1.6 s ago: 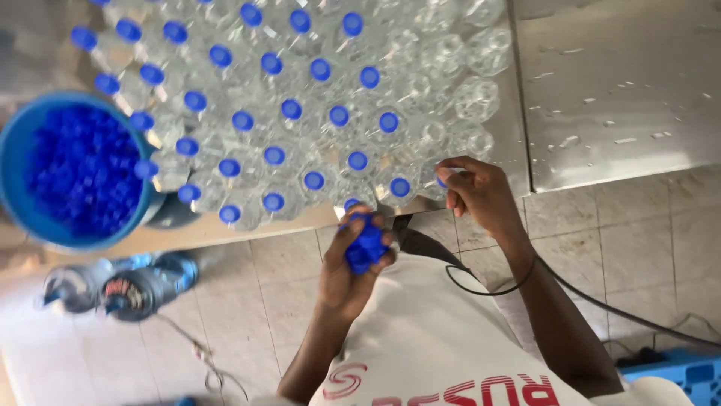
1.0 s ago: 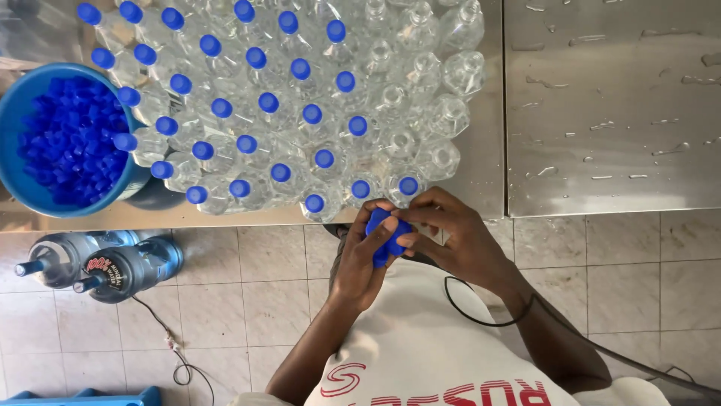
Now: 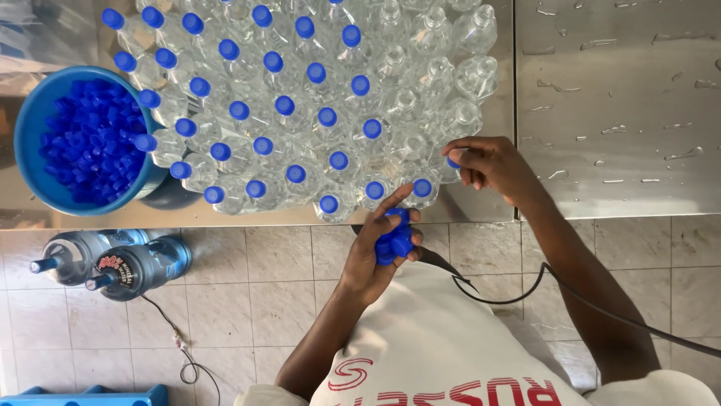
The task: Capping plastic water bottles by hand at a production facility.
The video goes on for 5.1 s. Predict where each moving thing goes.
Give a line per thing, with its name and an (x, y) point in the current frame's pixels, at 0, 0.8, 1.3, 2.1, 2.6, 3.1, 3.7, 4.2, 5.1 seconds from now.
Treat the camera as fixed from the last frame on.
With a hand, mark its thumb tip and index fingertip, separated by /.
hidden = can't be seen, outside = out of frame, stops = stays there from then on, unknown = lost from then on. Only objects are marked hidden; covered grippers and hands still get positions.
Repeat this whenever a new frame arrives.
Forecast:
handful of blue caps: (393, 239) (358, 232) (329, 224) (372, 199) (377, 194) (368, 191) (384, 193) (354, 204) (360, 195)
blue bottle cap: hidden (367, 227) (412, 140) stops
blue bottle cap: hidden hidden hidden hidden hidden hidden (391, 168) (407, 94) (404, 102)
left hand: (397, 216)/(409, 187) (362, 205)/(375, 199) (331, 196)/(351, 187) (373, 167)/(394, 173) (386, 167)/(403, 164) (374, 168)/(392, 157) (392, 166)/(404, 168) (346, 163)/(362, 183) (340, 157)/(379, 167)
right hand: (452, 154)/(444, 149) (372, 232)/(362, 204) (407, 155)/(413, 132) (396, 148)/(390, 134) (459, 129)/(464, 100) (467, 108)/(464, 104) (440, 135)/(442, 105) (408, 110)/(405, 88) (403, 94)/(397, 98)

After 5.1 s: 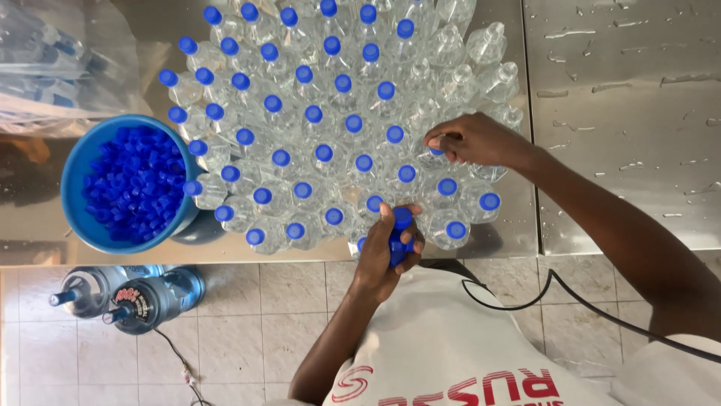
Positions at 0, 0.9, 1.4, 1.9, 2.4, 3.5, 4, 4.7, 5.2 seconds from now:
handful of blue caps: (399, 238) (416, 240) (368, 259) (420, 232) (408, 250) (403, 228) (372, 267) (359, 293) (340, 271)
blue bottle cap: hidden hidden hidden hidden (455, 163) (467, 109) stops
blue bottle cap: hidden hidden hidden hidden hidden hidden hidden (373, 266) (441, 103)
left hand: (380, 203)/(416, 211) (432, 205)/(453, 205) (381, 224)/(392, 228) (425, 198)/(441, 200) (407, 215)/(423, 195) (400, 194)/(419, 197) (374, 224)/(391, 243) (368, 269)/(353, 231) (344, 237)/(348, 233)
right hand: (434, 142)/(427, 144) (508, 114)/(515, 92) (505, 107)/(495, 113) (503, 127)/(499, 118) (447, 191)/(441, 164) (463, 117)/(458, 102) (400, 170)/(394, 168) (370, 277)/(355, 257) (438, 118)/(436, 95)

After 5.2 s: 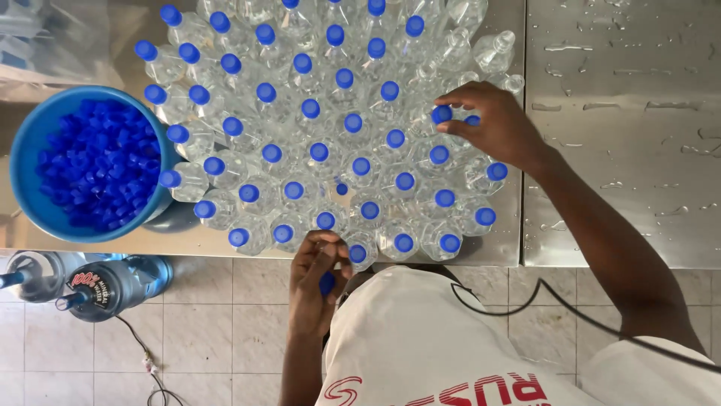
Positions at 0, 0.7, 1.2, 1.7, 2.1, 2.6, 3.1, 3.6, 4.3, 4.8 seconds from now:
handful of blue caps: (327, 282) (333, 263) hidden hidden hidden hidden hidden hidden hidden hidden
blue bottle cap: (442, 114) (429, 114) stops
blue bottle cap: hidden (332, 263) (367, 242) (423, 115) (430, 54) (435, 53) (437, 65) (424, 68) stops
clear bottle with blue cap: (358, 248) (358, 248) (358, 248) (358, 248) (358, 248) (358, 248) (358, 248) (358, 248) (305, 243) (303, 235)
left hand: (333, 247)/(337, 243) (328, 263)/(323, 240) (366, 246)/(358, 197) (355, 241)/(339, 202) (296, 258)/(243, 265) (321, 229)/(254, 245) (308, 231)/(235, 239) (324, 245)/(312, 242) (298, 225)/(287, 234) (334, 247)/(333, 240)
right hand: (437, 128)/(436, 104) (426, 114)/(421, 110) (389, 239)/(372, 211) (415, 147)/(406, 120) (417, 71)/(418, 49) (430, 67)/(423, 59) (428, 66)/(426, 65) (332, 212)/(326, 189) (312, 240)/(299, 230) (303, 242)/(290, 229)

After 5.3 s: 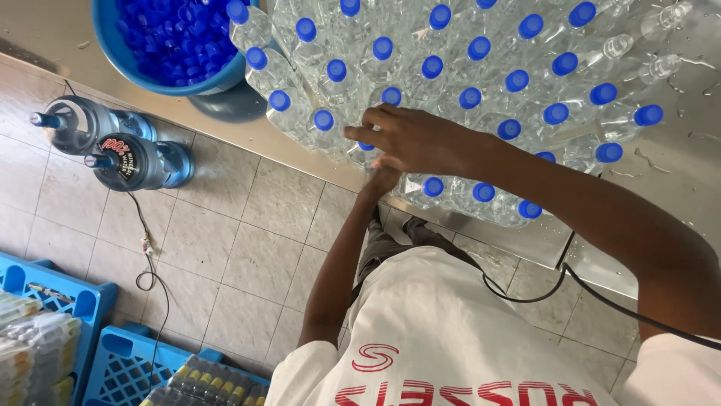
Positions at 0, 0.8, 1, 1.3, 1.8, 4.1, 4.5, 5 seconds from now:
blue bottle cap: hidden (375, 182) (374, 188) (372, 199) (414, 203) hidden hidden (612, 51)
handful of blue caps: hidden hidden hidden hidden hidden (177, 27) (155, 35) (213, 79)
left hand: (394, 156)/(398, 145) (376, 198)/(384, 180) (370, 198)/(379, 174) (372, 209)/(374, 191) (423, 220)/(410, 156) (159, 2)/outside (146, 8)/outside (210, 38)/(227, 25)
right hand: (380, 163)/(354, 138) (474, 195)/(452, 166) (465, 194)/(444, 167) (446, 195)/(428, 172) (419, 208)/(409, 183) unknown

